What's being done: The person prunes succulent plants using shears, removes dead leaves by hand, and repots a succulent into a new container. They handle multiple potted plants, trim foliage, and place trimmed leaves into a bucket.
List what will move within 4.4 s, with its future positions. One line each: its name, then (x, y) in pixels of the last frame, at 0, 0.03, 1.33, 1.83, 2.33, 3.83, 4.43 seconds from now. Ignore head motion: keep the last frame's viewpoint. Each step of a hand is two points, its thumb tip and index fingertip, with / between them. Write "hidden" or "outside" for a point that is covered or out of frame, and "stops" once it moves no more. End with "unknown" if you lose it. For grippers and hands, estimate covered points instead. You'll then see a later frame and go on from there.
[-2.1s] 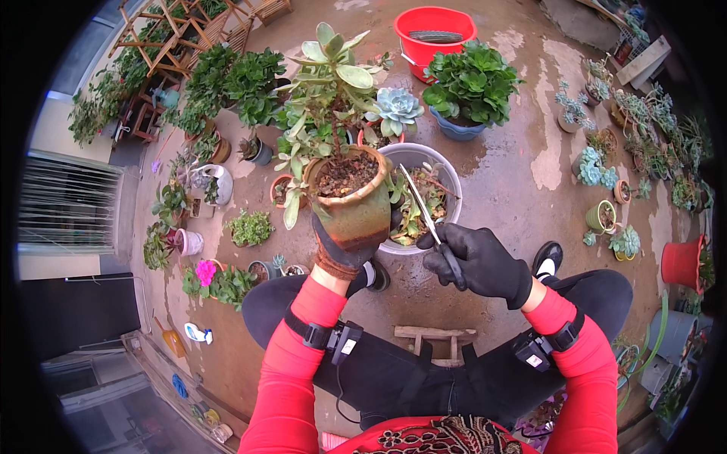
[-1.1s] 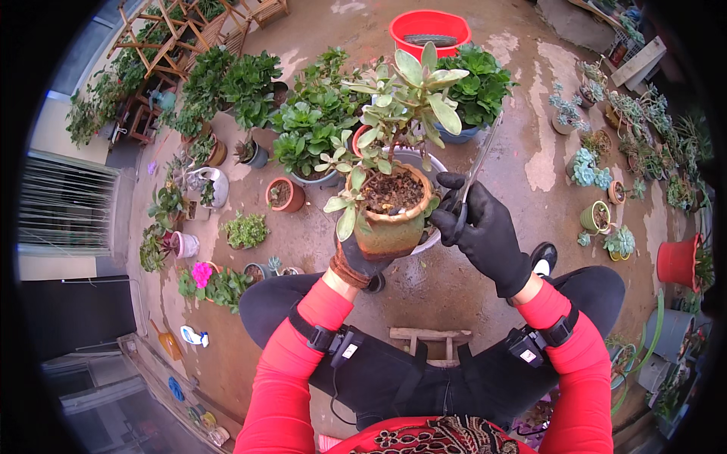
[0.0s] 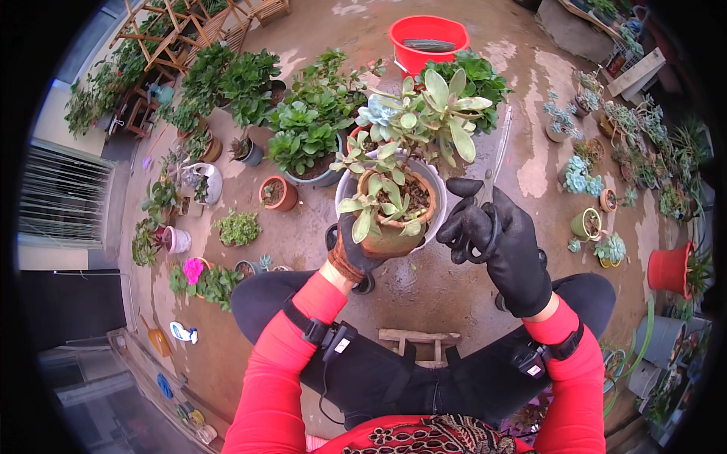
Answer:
scissors with dark handles: (490, 195) (490, 195) (467, 229) (486, 214) (489, 202) (465, 210) (455, 206)
right hand: (462, 209)/(451, 187) (465, 205)/(454, 185) (513, 229)/(445, 253) (540, 197)/(457, 246) (538, 186)/(459, 224) (505, 193)/(430, 234) (498, 189)/(423, 229)

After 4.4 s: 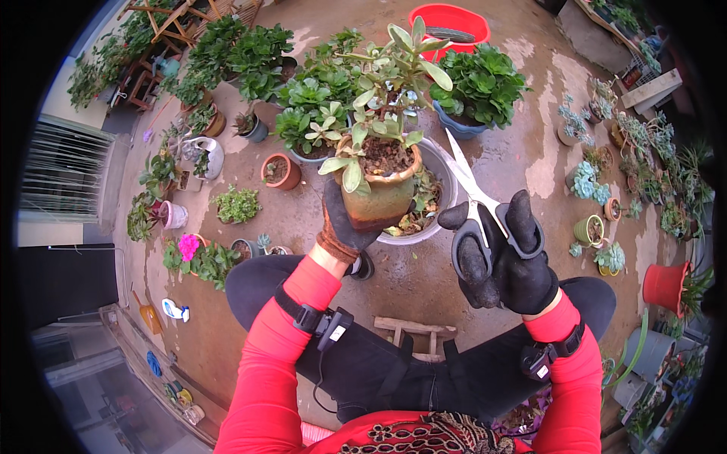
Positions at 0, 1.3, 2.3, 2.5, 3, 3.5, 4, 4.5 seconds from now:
brown-green ceramic pot with leafy succulent: hidden (396, 188) (403, 194) (403, 194) (398, 185) (424, 175) (449, 186) (435, 171)
scissors with dark handles: (477, 199) (471, 205) (480, 203) (475, 202) (477, 214) (485, 195) (498, 197) (519, 265)
right hand: (524, 186)/(441, 219) (515, 201)/(430, 229) (515, 204)/(438, 222) (498, 211)/(435, 219) (509, 238)/(444, 237) (482, 222)/(460, 184) (486, 222)/(469, 199) (511, 333)/(477, 265)

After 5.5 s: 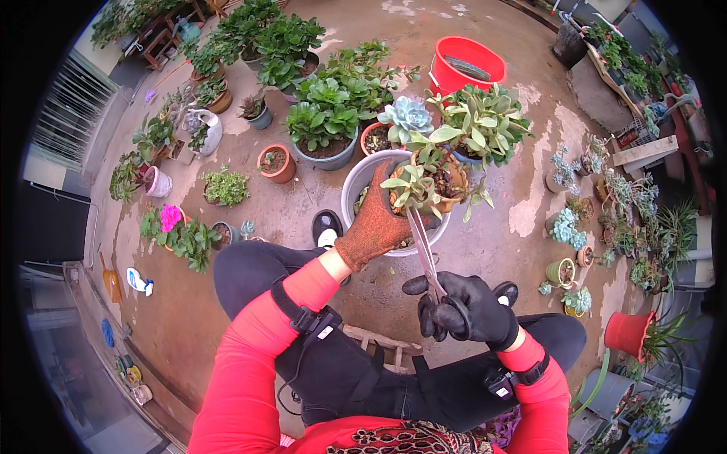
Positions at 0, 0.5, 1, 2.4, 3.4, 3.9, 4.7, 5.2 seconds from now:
brown-green ceramic pot with leafy succulent: (436, 184) (435, 183) (432, 187) (409, 195) (410, 249) (407, 261) (236, 172) (272, 229)
scissors with dark handles: (435, 288) (443, 302) (487, 313) (519, 291) (551, 239) (513, 246) (470, 248) (449, 242)
left hand: (433, 224)/(399, 154) (427, 228)/(392, 155) (423, 229)/(397, 157) (384, 214)/(409, 181) (402, 276)/(414, 209) (398, 279)/(410, 230) (272, 232)/(246, 183) (285, 241)/(268, 223)
right hand: (425, 312)/(407, 287) (439, 333)/(416, 305) (482, 358)/(440, 317) (489, 321)/(442, 283) (471, 259)/(471, 230) (457, 253)/(460, 226) (495, 236)/(476, 222) (488, 260)/(478, 258)

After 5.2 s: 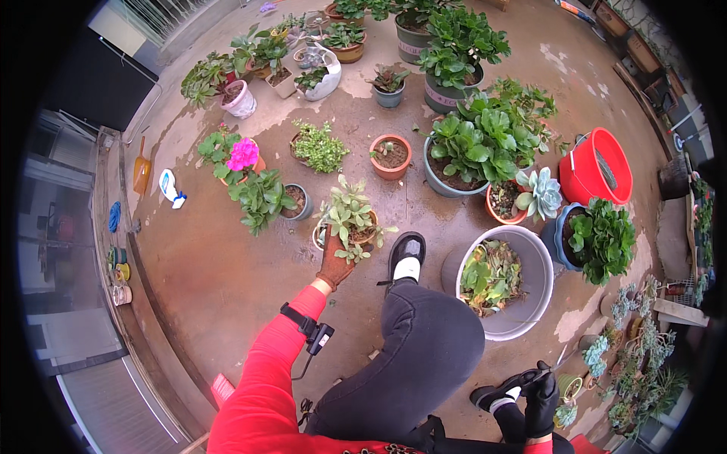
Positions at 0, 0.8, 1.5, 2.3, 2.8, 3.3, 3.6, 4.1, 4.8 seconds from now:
brown-green ceramic pot with leafy succulent: (356, 225) (367, 215) (398, 221) stops
scissors with dark handles: (551, 370) (552, 357) (572, 453) (551, 432) (513, 404) (513, 406) (513, 406) (513, 406) hidden
pale yellow-green ribbed pot with succulent: (567, 386) (567, 386) (567, 386) (567, 386) (567, 386) (567, 386) (567, 386) (560, 386) (619, 376)
left hand: (365, 247)/(358, 219) (375, 231)/(369, 219) (338, 177)/(355, 152) (568, 357)/(570, 338) (540, 317)/(535, 304) (534, 314)/(531, 302) (535, 315)/(532, 303) (539, 320)/(536, 307) (580, 372)/(585, 313)
right hand: (548, 375)/(537, 364) (531, 380)/(527, 378) (529, 435)/(528, 413) (528, 419)/(524, 420) (489, 401)/(490, 402) (526, 387)/(520, 385) (562, 380)/(552, 370) (549, 385)/(543, 375) (613, 380)/(594, 387)

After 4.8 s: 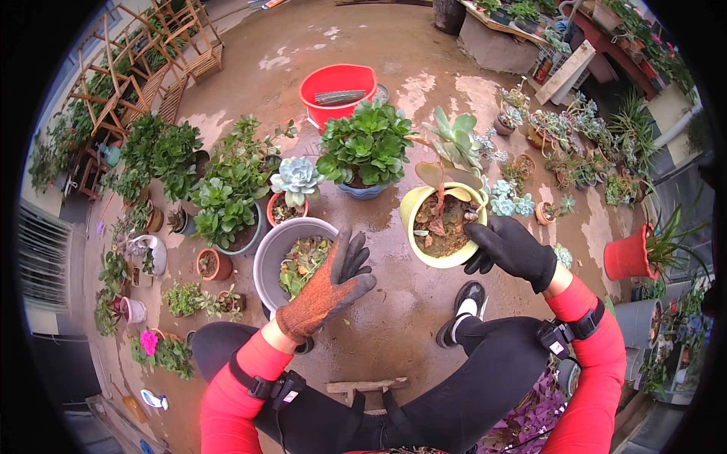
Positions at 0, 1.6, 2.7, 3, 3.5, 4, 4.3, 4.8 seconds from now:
pale yellow-green ribbed pot with succulent: (443, 224) (297, 288) (283, 272) (275, 269) (268, 264) (289, 270) (289, 273) (291, 275)
left hand: (371, 278)/(348, 227) (273, 291)/(295, 252) (263, 270)/(287, 234) (257, 263)/(285, 231) (249, 254)/(291, 230) (279, 263)/(291, 235) (283, 266)/(292, 239) (287, 269)/(293, 241)
right hand: (468, 225)/(468, 249) (340, 275)/(336, 229) (350, 259)/(347, 217) (362, 249)/(359, 217) (362, 248)/(356, 219) (325, 277)/(313, 255) (312, 263)/(306, 254) (304, 265)/(285, 251)

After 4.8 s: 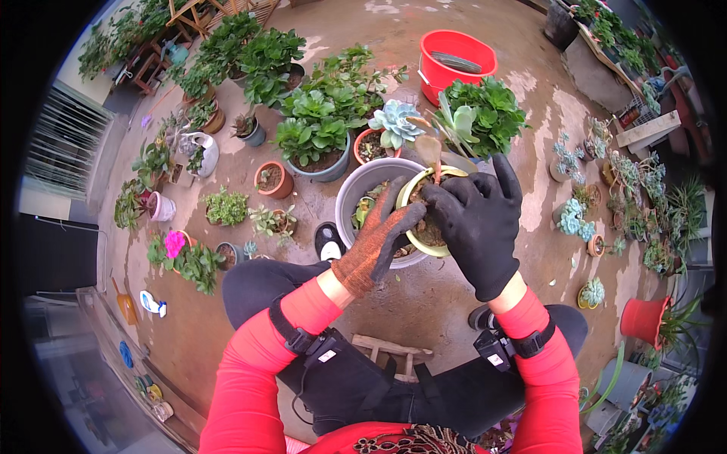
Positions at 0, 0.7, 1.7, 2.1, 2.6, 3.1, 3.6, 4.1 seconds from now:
pale yellow-green ribbed pot with succulent: (437, 211) (382, 173) (418, 203) (418, 203) (420, 203) (393, 179) (413, 200) (417, 199)
left hand: (412, 203)/(411, 179) (352, 176)/(359, 157) (391, 199)/(391, 171) (391, 201)/(392, 171) (391, 202)/(392, 171) (366, 180)/(371, 163) (400, 202)/(384, 167) (395, 197)/(394, 172)
right hand: (441, 205)/(430, 185) (437, 205)/(435, 175) (434, 206)/(436, 178) (434, 205)/(442, 178) (430, 202)/(438, 186) (436, 213)/(442, 194) (445, 186)/(452, 169) (451, 181)/(453, 172)

